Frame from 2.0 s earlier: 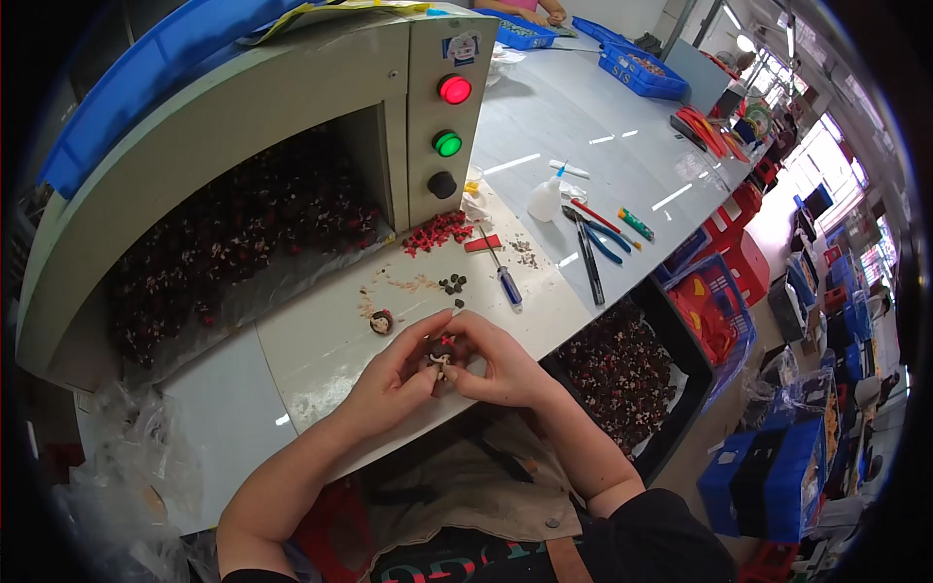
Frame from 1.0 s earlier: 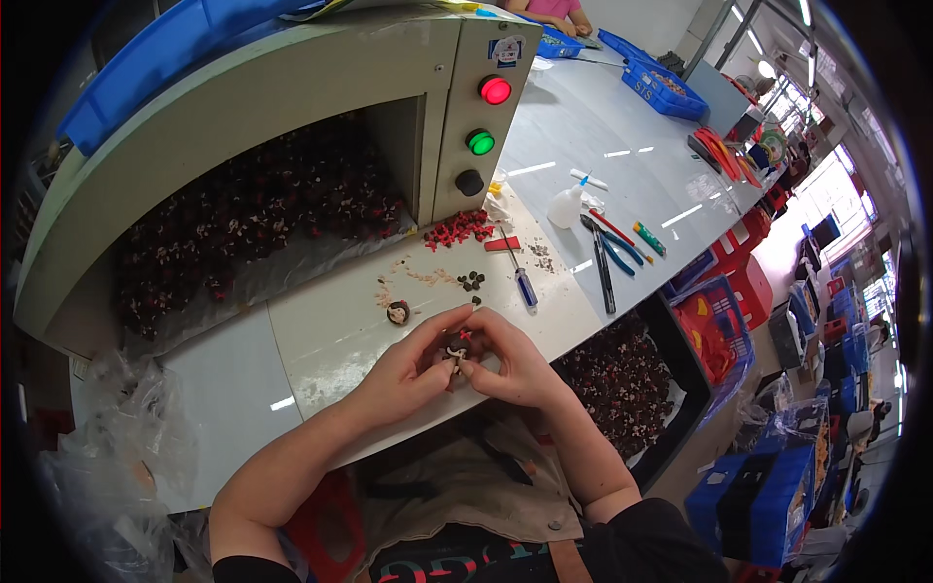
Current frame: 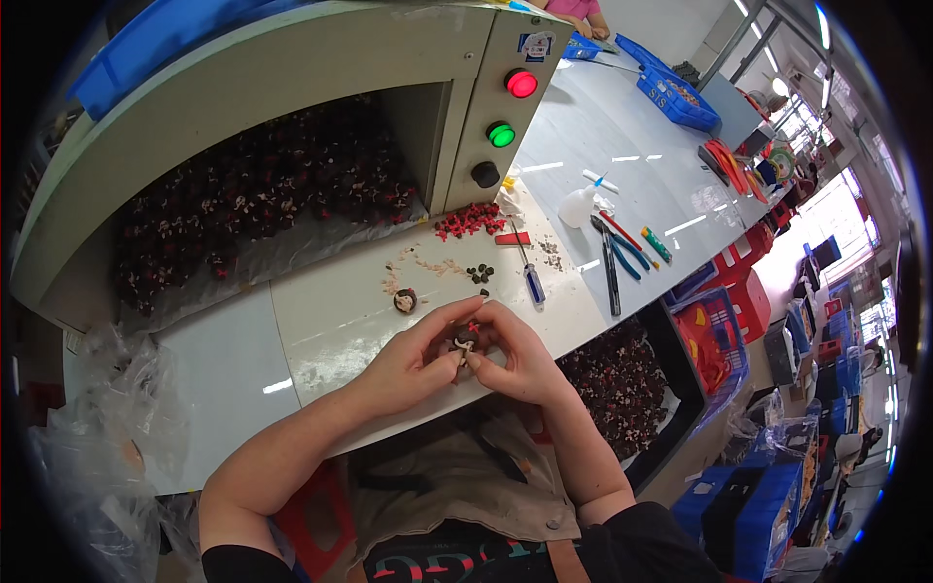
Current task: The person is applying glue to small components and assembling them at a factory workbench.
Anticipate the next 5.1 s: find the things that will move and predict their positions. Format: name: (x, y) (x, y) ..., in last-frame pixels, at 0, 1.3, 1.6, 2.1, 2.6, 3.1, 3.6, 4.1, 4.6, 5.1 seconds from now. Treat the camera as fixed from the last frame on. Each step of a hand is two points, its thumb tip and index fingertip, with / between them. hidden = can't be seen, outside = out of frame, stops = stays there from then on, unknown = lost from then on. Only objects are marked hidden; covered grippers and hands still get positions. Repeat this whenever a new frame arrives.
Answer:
small brown doll figurine with red bow: (464, 343) (468, 341) (468, 342) (474, 372) (493, 449) (486, 446) (587, 392) hidden hidden hidden
left hand: (450, 361)/(476, 304) (453, 362)/(478, 303) (450, 360)/(477, 302) (463, 396)/(478, 330) (487, 467)/(487, 408) (480, 463)/(475, 406) (547, 561)/(600, 504) (608, 549)/(618, 538) (350, 302)/(362, 270) (296, 184)/(297, 157)
right hand: (474, 362)/(465, 321) (475, 361)/(465, 322) (473, 359)/(467, 320) (484, 396)/(472, 355) (502, 470)/(487, 432) (488, 470)/(477, 426) (580, 406)/(590, 381) (577, 371)/(575, 356) (438, 378)/(436, 370) (426, 369)/(424, 359)

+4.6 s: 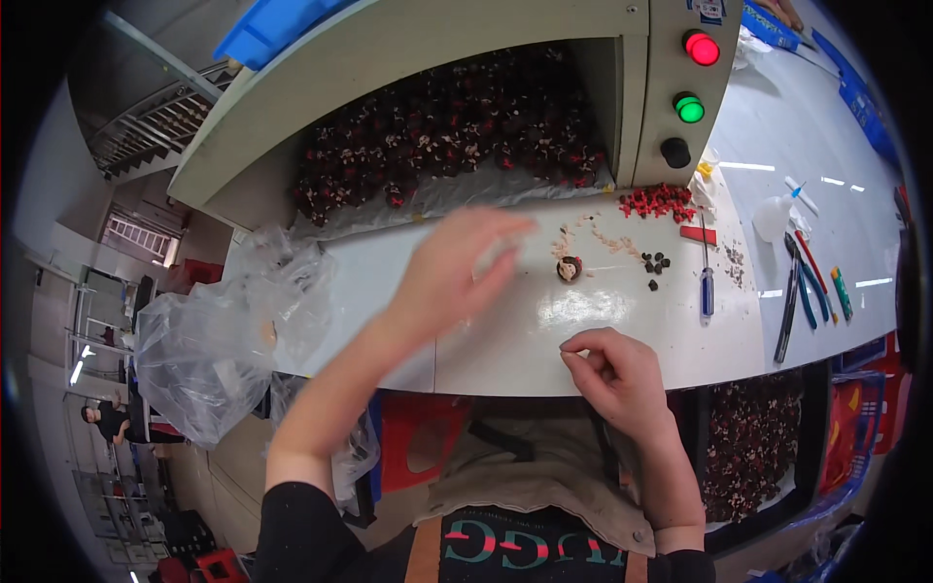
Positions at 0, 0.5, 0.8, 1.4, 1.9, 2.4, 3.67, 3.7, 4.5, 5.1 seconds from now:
small brown doll figurine with red bow: hidden hidden hidden hidden hidden hidden (460, 333) (470, 361) (562, 463) (567, 456)
left hand: (506, 255)/(525, 227) (484, 131)/(485, 106) (464, 116)/(472, 89) (447, 115)/(456, 89) (448, 123)/(458, 99) (448, 132)/(460, 106) (431, 317)/(452, 273) (439, 347)/(465, 304) (549, 448)/(576, 432) (552, 447)/(574, 425)
right hand: (574, 358)/(574, 349) (563, 345)/(565, 334) (409, 301)/(414, 272) (285, 371)/(320, 332) (292, 460)/(309, 416) (283, 444)/(313, 397) (695, 360)/(598, 340) (696, 357)/(600, 337) (555, 497)/(586, 464) (562, 483)/(585, 461)

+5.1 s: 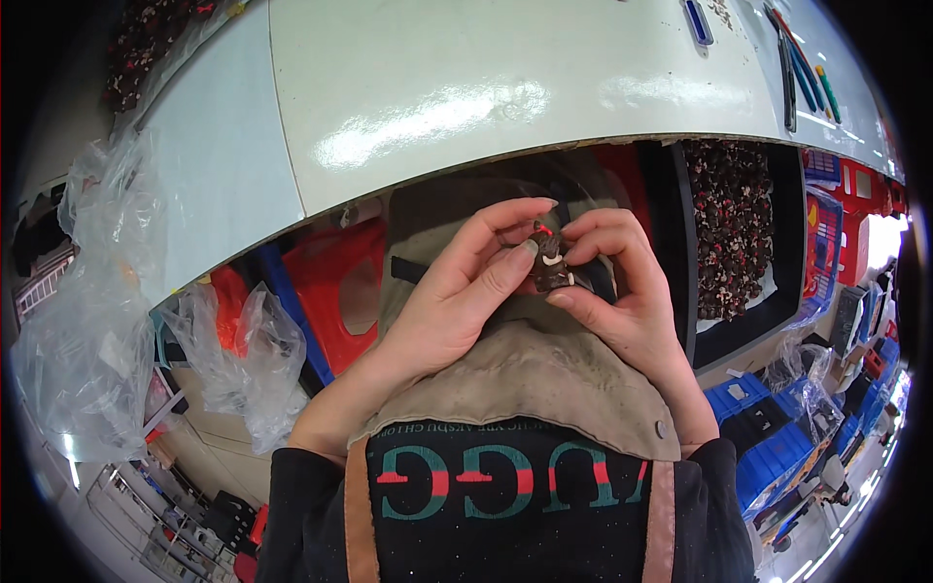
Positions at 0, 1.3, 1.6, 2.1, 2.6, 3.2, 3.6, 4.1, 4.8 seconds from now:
small brown doll figurine with red bow: (550, 258) (549, 271) (554, 256) (541, 282) (538, 285) (540, 288) (534, 296) (529, 288) (535, 268)
left hand: (525, 248)/(543, 208) (523, 244)/(547, 231) (540, 277)/(551, 221) (521, 278)/(560, 258) (523, 283)/(556, 263) (512, 277)/(549, 273) (517, 275)/(549, 277) (505, 262)/(546, 267) (495, 241)/(550, 257)
right hand: (554, 302)/(578, 260) (560, 295)/(571, 267) (571, 282)/(577, 262) (546, 302)/(550, 245) (534, 308)/(542, 245) (528, 312)/(540, 250) (523, 319)/(536, 263) (517, 316)/(530, 255) (531, 304)/(543, 244)

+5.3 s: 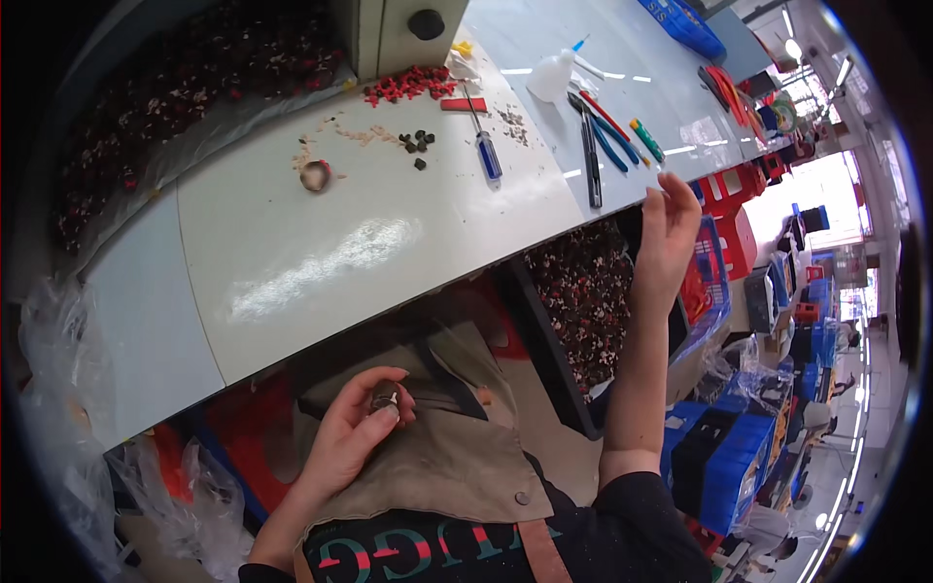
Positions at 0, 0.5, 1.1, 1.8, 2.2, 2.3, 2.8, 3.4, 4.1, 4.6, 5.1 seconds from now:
small brown doll figurine with red bow: (385, 399) (387, 406) (386, 398) (388, 405) (388, 407) (389, 408) (389, 411) (388, 414) (392, 414) (399, 407) (404, 400)
white glue bottle with blue nozzle: (551, 76) (557, 72) (537, 351) (485, 380) (483, 382) (484, 382) (479, 388) (493, 391) (473, 408) (474, 405) (477, 398)
left hand: (388, 410)/(400, 375) (402, 430)/(391, 376) (394, 418)/(405, 365) (380, 422)/(408, 369) (376, 421)/(409, 370) (375, 421)/(410, 370) (371, 424)/(414, 372) (391, 438)/(410, 383) (407, 443)/(406, 385) (417, 441)/(408, 381) (430, 434)/(409, 375)
right hand: (653, 193)/(660, 176) (542, 80)/(556, 77) (547, 409)/(555, 329) (493, 419)/(511, 364) (493, 421)/(512, 364) (494, 423)/(513, 364) (498, 428)/(513, 367) (500, 432)/(518, 371) (482, 447)/(508, 386) (485, 437)/(512, 381) (485, 434)/(509, 371)

